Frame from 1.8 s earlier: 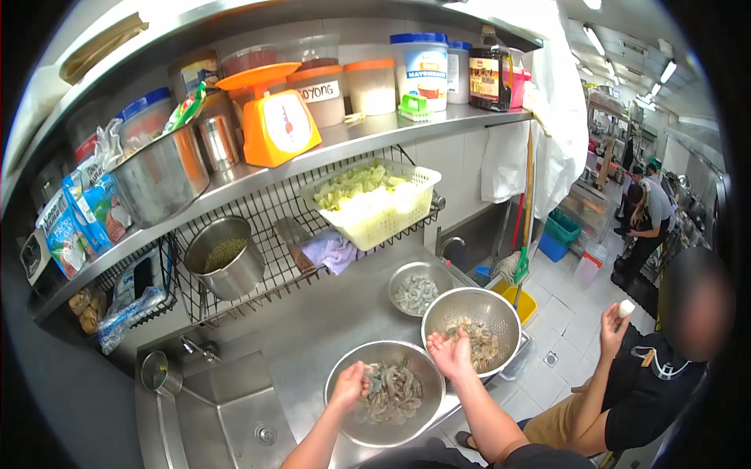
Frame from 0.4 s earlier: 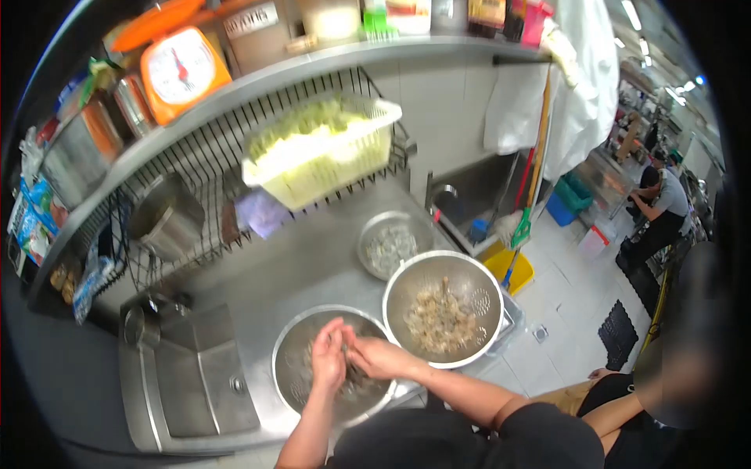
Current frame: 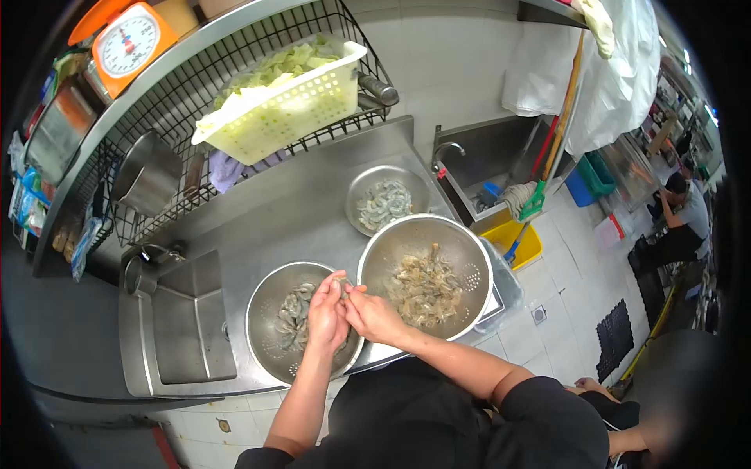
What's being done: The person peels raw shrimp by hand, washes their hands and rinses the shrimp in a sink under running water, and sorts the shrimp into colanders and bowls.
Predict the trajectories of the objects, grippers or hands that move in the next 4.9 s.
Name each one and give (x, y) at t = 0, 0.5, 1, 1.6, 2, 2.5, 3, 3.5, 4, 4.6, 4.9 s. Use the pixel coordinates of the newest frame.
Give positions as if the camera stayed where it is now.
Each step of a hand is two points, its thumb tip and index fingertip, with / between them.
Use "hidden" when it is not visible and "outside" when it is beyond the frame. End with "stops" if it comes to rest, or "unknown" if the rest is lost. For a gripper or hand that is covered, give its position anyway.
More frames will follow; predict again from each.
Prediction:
raw grey shrimp: (344, 288) (362, 281) (393, 273) (385, 274) (384, 277) (392, 276) hidden hidden hidden hidden hidden
raw grey shrimp: hidden hidden hidden hidden hidden hidden hidden (322, 295) (356, 285) (404, 287) (411, 287)
left hand: (336, 279)/(344, 269) (365, 259)/(371, 252) (389, 271)/(393, 261) (383, 265)/(385, 263) (384, 266)/(385, 264) (384, 265)/(383, 262) (327, 281)/(325, 277) (313, 289)/(306, 282) (355, 269)/(353, 269) (410, 259)/(409, 271) (409, 250)/(413, 263)
right hand: (347, 304)/(349, 295) (389, 292)/(394, 290) (399, 261)/(398, 262) (393, 271)/(391, 267) (391, 275)/(396, 270) (409, 269)/(406, 268) (413, 275)/(412, 269) (343, 299)/(345, 285) (366, 294)/(367, 287) (406, 298)/(413, 287) (418, 299)/(424, 289)

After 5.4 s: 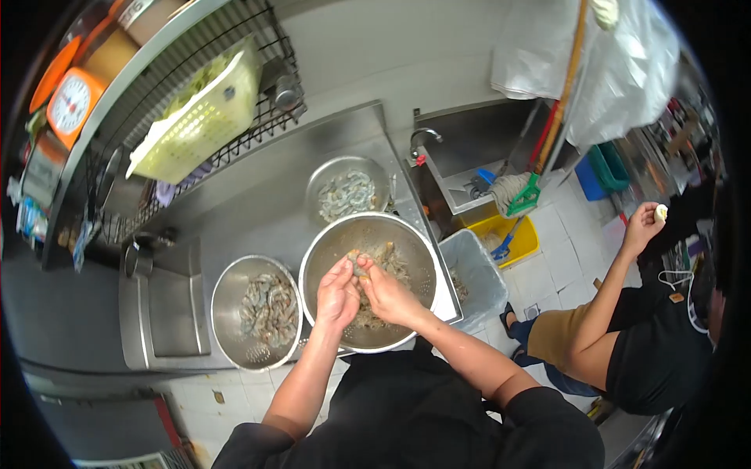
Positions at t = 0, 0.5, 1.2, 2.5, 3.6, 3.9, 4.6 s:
raw grey shrimp: (356, 265) (345, 282) (341, 269) (331, 266) hidden hidden hidden
raw grey shrimp: hidden hidden hidden hidden (299, 293) (327, 282) (346, 283)
left hand: (348, 259)/(357, 250) (335, 271)/(340, 266) (332, 274)/(340, 260) (330, 257)/(331, 252) (291, 286)/(300, 286) (307, 276)/(307, 270) (345, 260)/(348, 267)
right hand: (364, 280)/(367, 274) (341, 294)/(351, 289) (350, 275)/(354, 272) (378, 265)/(379, 262) (300, 303)/(309, 290) (330, 290)/(342, 284) (349, 286)/(356, 277)

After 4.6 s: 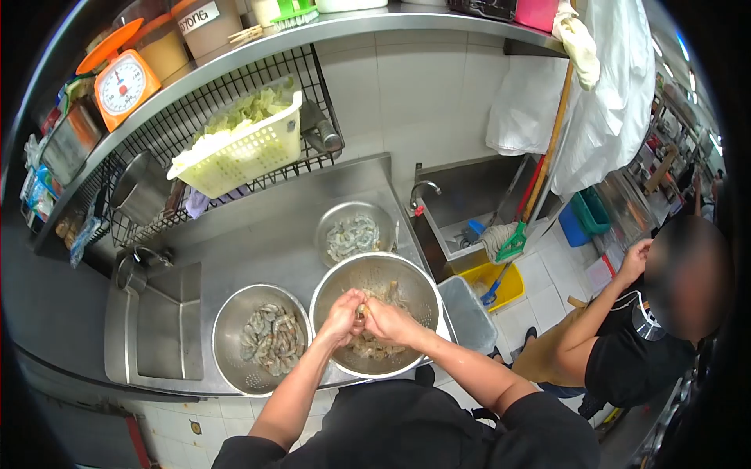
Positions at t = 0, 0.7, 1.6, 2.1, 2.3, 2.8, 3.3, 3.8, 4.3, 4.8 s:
raw grey shrimp: (360, 311) (355, 294) (366, 303) (362, 315) (360, 321) (368, 313) hidden hidden hidden hidden
raw grey shrimp: hidden hidden hidden hidden hidden hidden hidden (264, 313) (339, 295) (366, 299)
left hand: (360, 290)/(362, 296) (351, 287)/(354, 279) (365, 304)/(366, 297) (361, 308)/(363, 306) (360, 307)/(361, 305) (362, 309)/(363, 306) (294, 256)/(295, 254) (261, 316)/(260, 309) (334, 290)/(335, 290) (365, 267)/(365, 283)
right hand: (364, 313)/(369, 305) (356, 303)/(359, 303) (372, 297)/(374, 301) (368, 306)/(367, 309) (367, 314)/(370, 312) (375, 308)/(375, 307) (387, 311)/(381, 305) (343, 319)/(344, 314) (352, 304)/(348, 294) (370, 305)/(373, 295)

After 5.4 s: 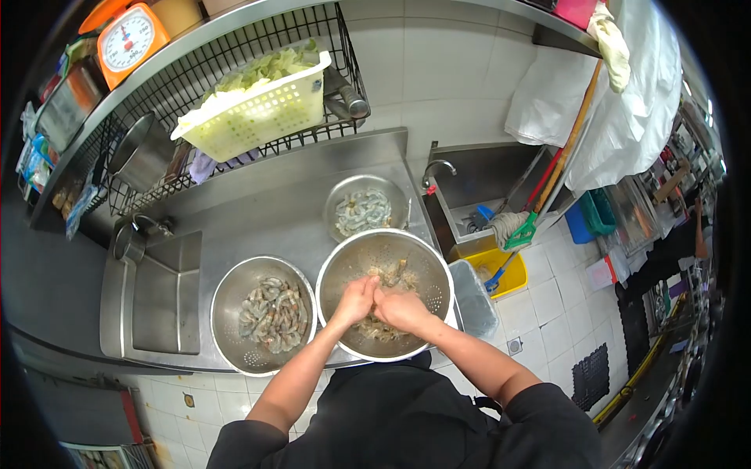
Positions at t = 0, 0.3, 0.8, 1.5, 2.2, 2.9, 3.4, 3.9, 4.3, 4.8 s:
raw grey shrimp: (375, 294) (355, 286) (368, 286) (375, 283) (365, 294) (366, 288) hidden hidden hidden hidden
raw grey shrimp: hidden hidden hidden hidden hidden hidden hidden hidden (333, 282) (362, 287)
left hand: (377, 274)/(376, 283) (353, 267)/(364, 276) (367, 272)/(374, 266) (372, 282)/(375, 272) (364, 278)/(366, 276) (360, 279)/(361, 278) (330, 218)/(332, 212) (286, 301)/(285, 294) (327, 280)/(330, 274) (361, 266)/(363, 274)
right hand: (380, 306)/(383, 297) (386, 300)/(391, 288) (372, 294)/(373, 285) (388, 279)/(379, 274) (372, 285)/(376, 280) (375, 283)/(375, 281) (401, 294)/(386, 283) (370, 295)/(367, 289) (339, 287)/(338, 274) (370, 291)/(372, 286)

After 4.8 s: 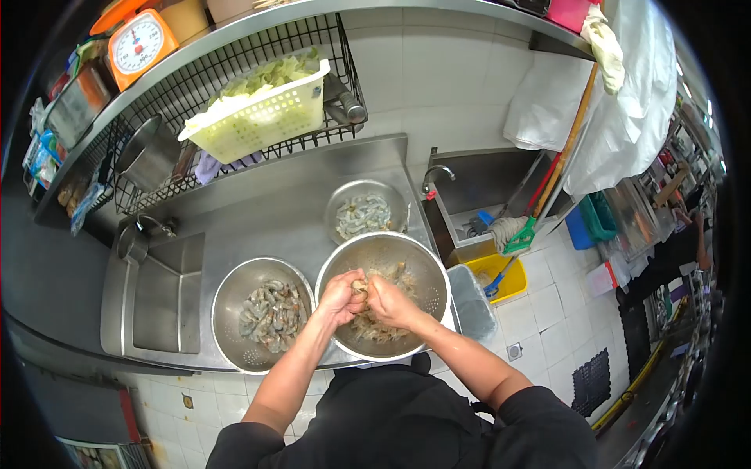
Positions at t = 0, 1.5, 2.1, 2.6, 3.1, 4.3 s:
right hand: (368, 291)/(370, 287) (376, 275)/(374, 273) (369, 275)/(372, 269) (384, 276)/(383, 274) (399, 276)/(396, 275) (405, 268)/(400, 271)

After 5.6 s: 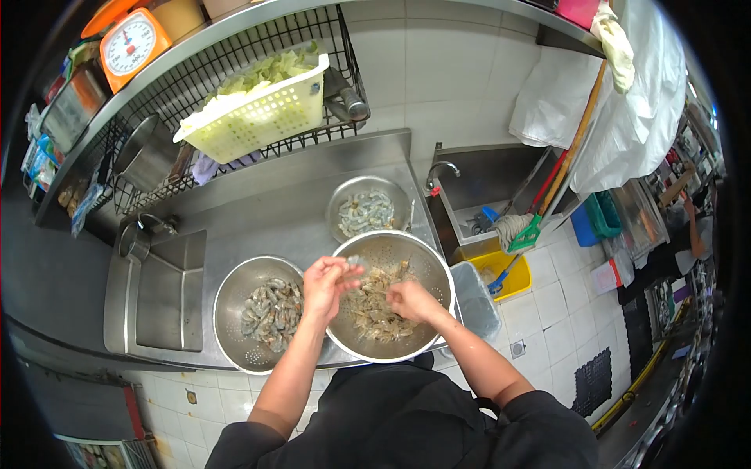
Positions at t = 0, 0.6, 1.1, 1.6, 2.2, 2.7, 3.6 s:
raw grey shrimp: hidden hidden (287, 293) (320, 285) (363, 275) (358, 288) (370, 290)
left hand: (343, 261)/(345, 259) (255, 302)/(254, 298) (286, 293)/(284, 283) (365, 264)/(363, 270) (359, 269)/(366, 264) (352, 278)/(356, 276) (371, 283)/(373, 278)
right hand: (393, 301)/(389, 298) (396, 268)/(389, 265) (342, 303)/(337, 286) (372, 290)/(376, 285) (365, 289)/(367, 282) (363, 295)/(368, 284) (379, 283)/(380, 286)

